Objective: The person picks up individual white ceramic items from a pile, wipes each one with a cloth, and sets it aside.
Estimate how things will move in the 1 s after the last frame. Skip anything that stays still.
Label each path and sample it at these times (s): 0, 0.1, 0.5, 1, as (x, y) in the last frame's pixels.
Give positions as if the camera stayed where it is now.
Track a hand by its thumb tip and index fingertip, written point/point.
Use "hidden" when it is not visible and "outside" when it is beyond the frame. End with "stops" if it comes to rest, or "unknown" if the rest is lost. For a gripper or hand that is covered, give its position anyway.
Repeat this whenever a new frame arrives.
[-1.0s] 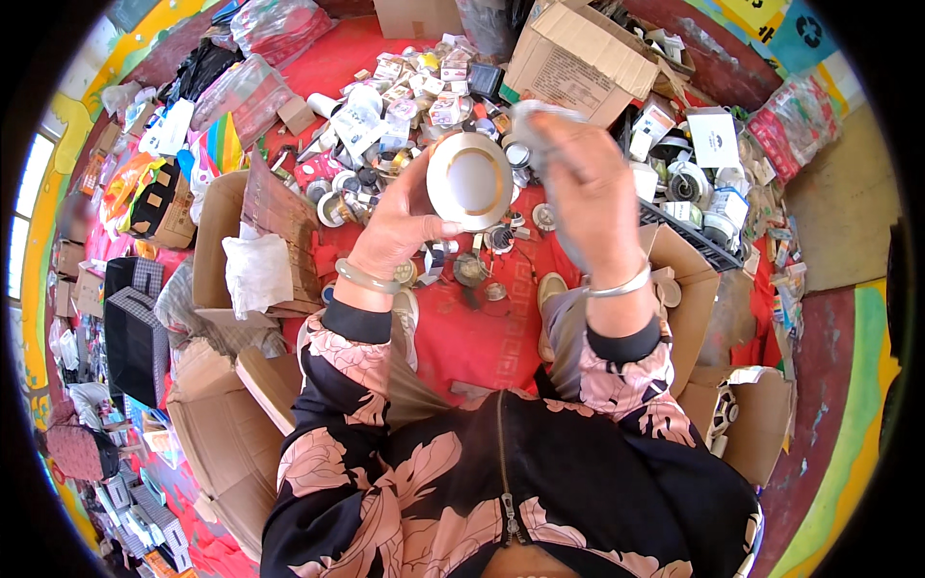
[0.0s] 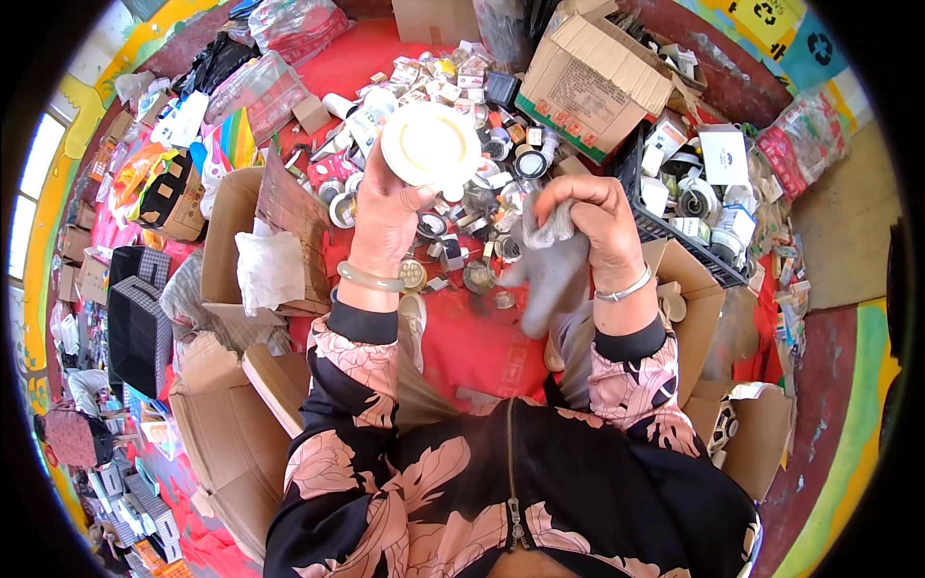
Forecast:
round white ceramic dish: (431, 146) (427, 143) (488, 180) (602, 199)
gray wiping cloth: (549, 263) (561, 267) (521, 296) (558, 288)
left hand: (439, 190)/(408, 122) (437, 189)/(406, 121) (492, 238)/(464, 134) (565, 317)/(555, 260)
right hand: (564, 216)/(542, 215) (555, 191)/(532, 201) (523, 195)/(502, 205) (613, 228)/(597, 225)

